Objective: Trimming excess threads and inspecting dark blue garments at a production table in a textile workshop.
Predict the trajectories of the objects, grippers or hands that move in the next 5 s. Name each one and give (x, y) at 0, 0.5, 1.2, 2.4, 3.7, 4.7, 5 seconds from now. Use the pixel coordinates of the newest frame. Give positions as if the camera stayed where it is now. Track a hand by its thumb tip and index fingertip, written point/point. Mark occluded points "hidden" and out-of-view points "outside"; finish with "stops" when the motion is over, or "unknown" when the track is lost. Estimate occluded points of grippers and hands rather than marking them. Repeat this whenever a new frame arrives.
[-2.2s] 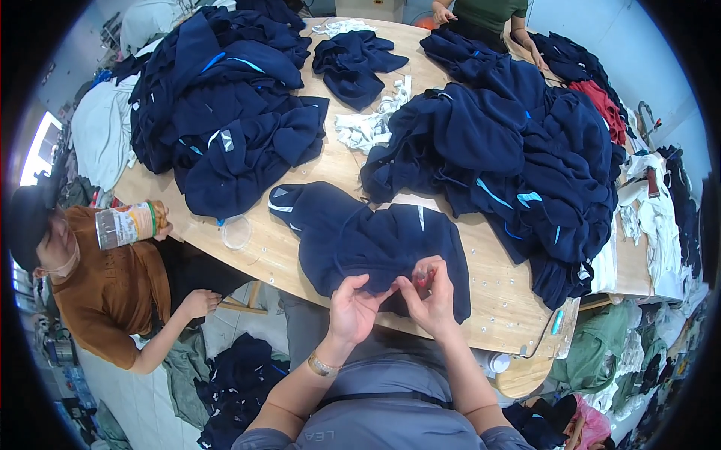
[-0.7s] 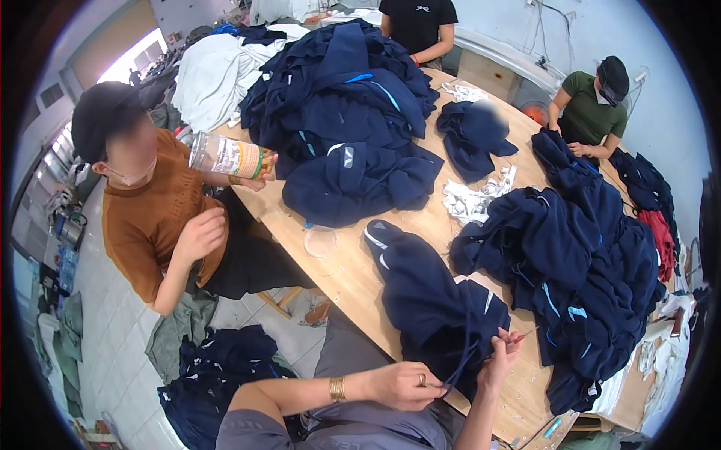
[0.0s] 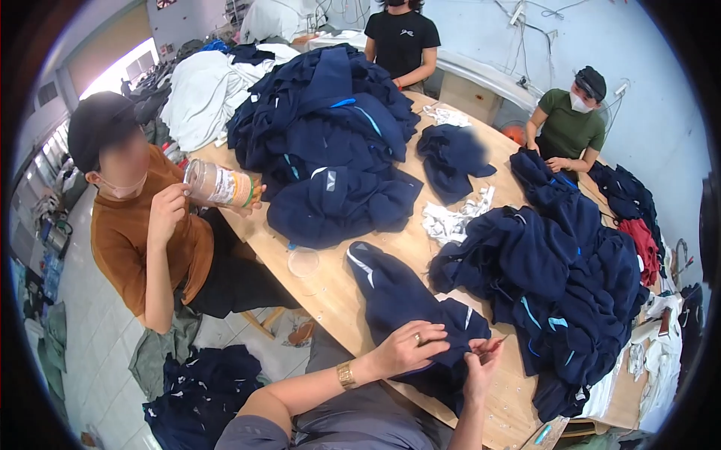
navy garment with white stripes: (419, 318) (424, 323) (414, 314) (428, 334) (462, 324) stops
red-handled thread snips: (495, 345) (498, 351) (453, 364) (497, 346) (479, 354) (461, 335) (484, 338)
left hand: (432, 356)/(446, 344) (413, 364)/(419, 355) (406, 361)/(427, 339) (428, 356)/(435, 332) (425, 361)/(430, 340) outside/(492, 446) outside
right hand: (466, 355)/(486, 346) (473, 357)/(490, 344) (434, 376)/(456, 363) (476, 347)/(485, 352) (466, 351)/(475, 351) (466, 335)/(467, 338) (490, 341)/(485, 339)

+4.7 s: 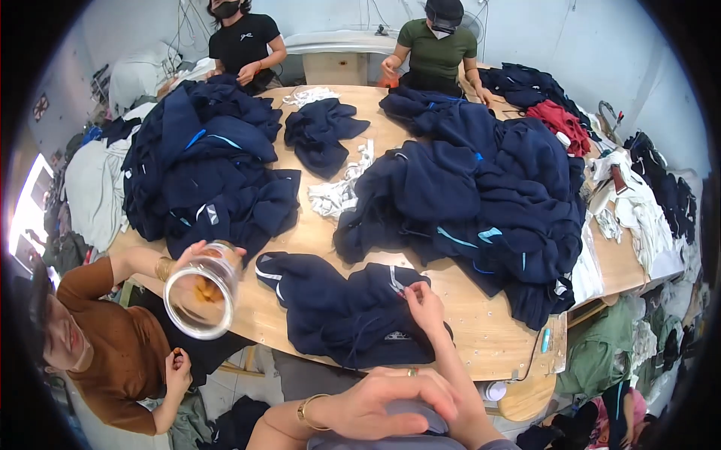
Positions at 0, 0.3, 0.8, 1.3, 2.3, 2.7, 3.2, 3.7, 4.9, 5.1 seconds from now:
navy garment with white stripes: (347, 312) (347, 312) (358, 314) (356, 312) (357, 307) (352, 307) (360, 308) (357, 308) (361, 304) (361, 300)
red-handled thread snips: (403, 291) (427, 283) (477, 293) (389, 328) (419, 320) (401, 292) (404, 310) (443, 307) (427, 289) (414, 287)
left hand: (426, 425)/(447, 410) (431, 448)/(434, 440) (348, 337)/(343, 332) (357, 339)/(357, 323) (364, 317)/(362, 315) (364, 321)/(360, 309) (358, 309)/(356, 316) (346, 304)/(348, 310) (373, 314)/(373, 311) (372, 310)/(374, 309)
right hand: (408, 289)/(412, 291) (434, 283)/(429, 283) (455, 300)/(454, 295) (381, 330)/(379, 321) (406, 328)/(416, 329) (395, 297)/(408, 301) (380, 330)/(396, 320) (415, 310)/(434, 303) (400, 301)/(416, 301) (394, 306)/(405, 299)

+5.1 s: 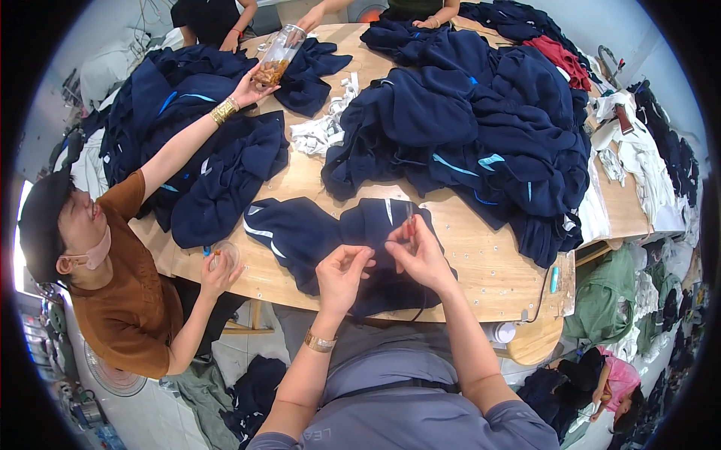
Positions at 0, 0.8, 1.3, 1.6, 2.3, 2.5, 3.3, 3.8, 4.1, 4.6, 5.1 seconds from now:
red-handled thread snips: (409, 223) (397, 269) (413, 257) (440, 249) (399, 272) (425, 258) (423, 256) (399, 279) (411, 269) (407, 274) (444, 241)
left hand: (366, 251)/(368, 250) (370, 250)/(371, 250) (365, 247)/(366, 252) (409, 279)/(394, 264) (372, 253)/(371, 256) (372, 254)/(371, 254) (384, 262)/(380, 263) (387, 260)/(383, 261) (373, 251)/(374, 252) (349, 296)/(363, 312) (366, 267)/(372, 264)
right hand: (389, 244)/(401, 236) (395, 278)/(415, 278) (408, 270)/(423, 275) (418, 261)/(423, 257) (387, 281)/(399, 267) (391, 266)/(412, 261) (420, 264)/(424, 273) (394, 288)/(412, 295) (407, 279)/(420, 287) (383, 302)/(402, 274) (416, 249)/(432, 239)

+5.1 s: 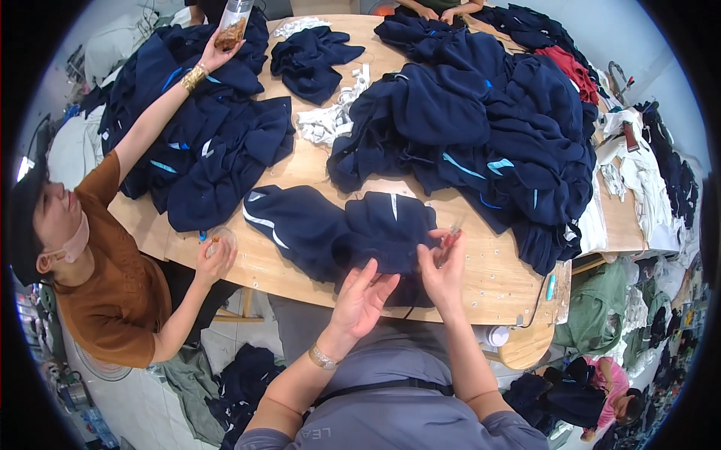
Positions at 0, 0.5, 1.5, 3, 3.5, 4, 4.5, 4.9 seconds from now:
red-handled thread snips: (449, 240) (417, 238) (411, 254) (397, 266) (397, 264) (392, 265) (435, 217) (452, 251)
left hand: (369, 262)/(376, 258) (369, 265)/(374, 260) (367, 254)/(384, 257) (360, 254)/(382, 261) (357, 250)/(374, 267) (361, 251)/(373, 270) (328, 228)/(351, 223) (343, 280)/(349, 308)
right hand: (421, 246)/(438, 237) (393, 252)/(409, 244) (391, 261)/(407, 250) (397, 278)/(416, 267) (402, 277)/(420, 263) (398, 277)/(415, 258) (429, 230)/(436, 229) (433, 258)/(448, 257)

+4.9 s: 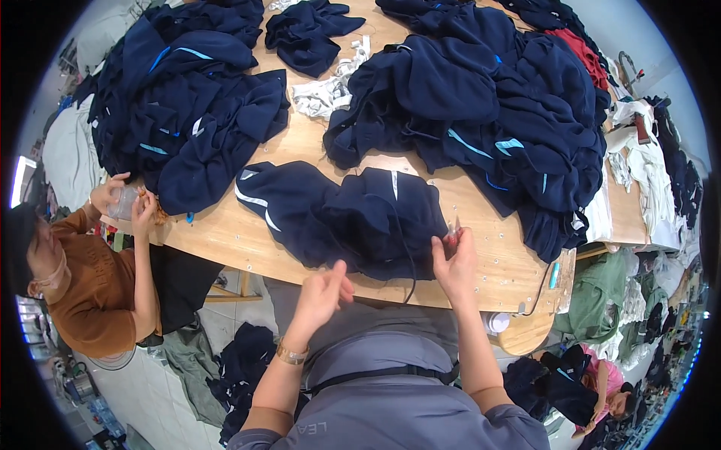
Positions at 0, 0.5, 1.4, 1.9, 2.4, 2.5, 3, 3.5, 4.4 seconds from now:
navy garment with white stripes: (351, 223) (354, 221) (372, 206) (335, 210) stops
red-handled thread snips: (455, 234) (392, 186) (489, 217) (371, 213) (543, 163) (522, 175) (357, 279) (385, 349) (389, 240)
left hand: (340, 263)/(347, 292) (369, 220)/(358, 188) (315, 223)/(358, 211) (305, 241)/(363, 234) (320, 238)/(344, 232) (323, 235)/(344, 229) (342, 240)/(360, 234) (329, 222)/(352, 217) (345, 223)/(359, 220)
right hand: (435, 241)/(451, 240) (371, 205)/(394, 185) (467, 219)/(477, 224) (343, 236)/(375, 221) (513, 137)/(514, 147) (490, 161)/(496, 177) (360, 281)/(363, 272) (385, 365)/(390, 333) (386, 252)/(406, 248)

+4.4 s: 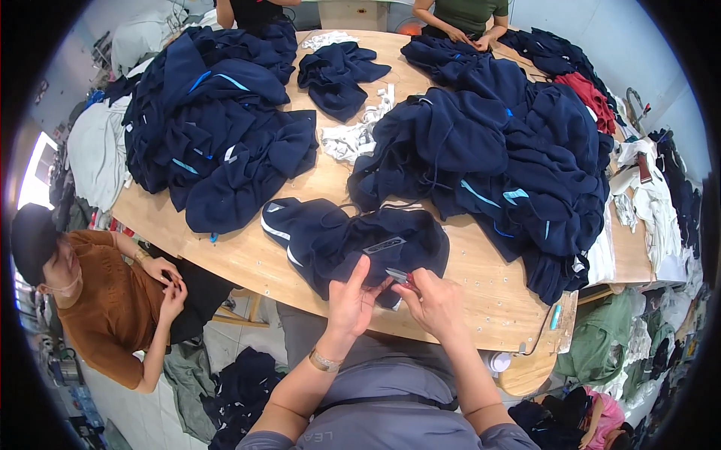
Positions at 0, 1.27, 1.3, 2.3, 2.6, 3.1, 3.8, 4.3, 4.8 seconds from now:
red-handled thread snips: (401, 278) (426, 257) (435, 248) (445, 256) (455, 256) (382, 321) (405, 278) (406, 275) (407, 273)
left hand: (363, 260)/(375, 258) (365, 260)/(380, 262) (365, 260)/(380, 263) (397, 282)/(383, 248) (373, 273)/(381, 254) (362, 259)/(378, 266) (364, 259)/(378, 263) (366, 265)/(379, 264) (366, 266)/(375, 265)
right hand: (397, 289)/(416, 286) (416, 266)/(420, 273) (426, 259)/(424, 270) (416, 262)/(427, 264) (422, 262)/(437, 264) (376, 336)/(393, 324) (394, 288)/(413, 289) unknown

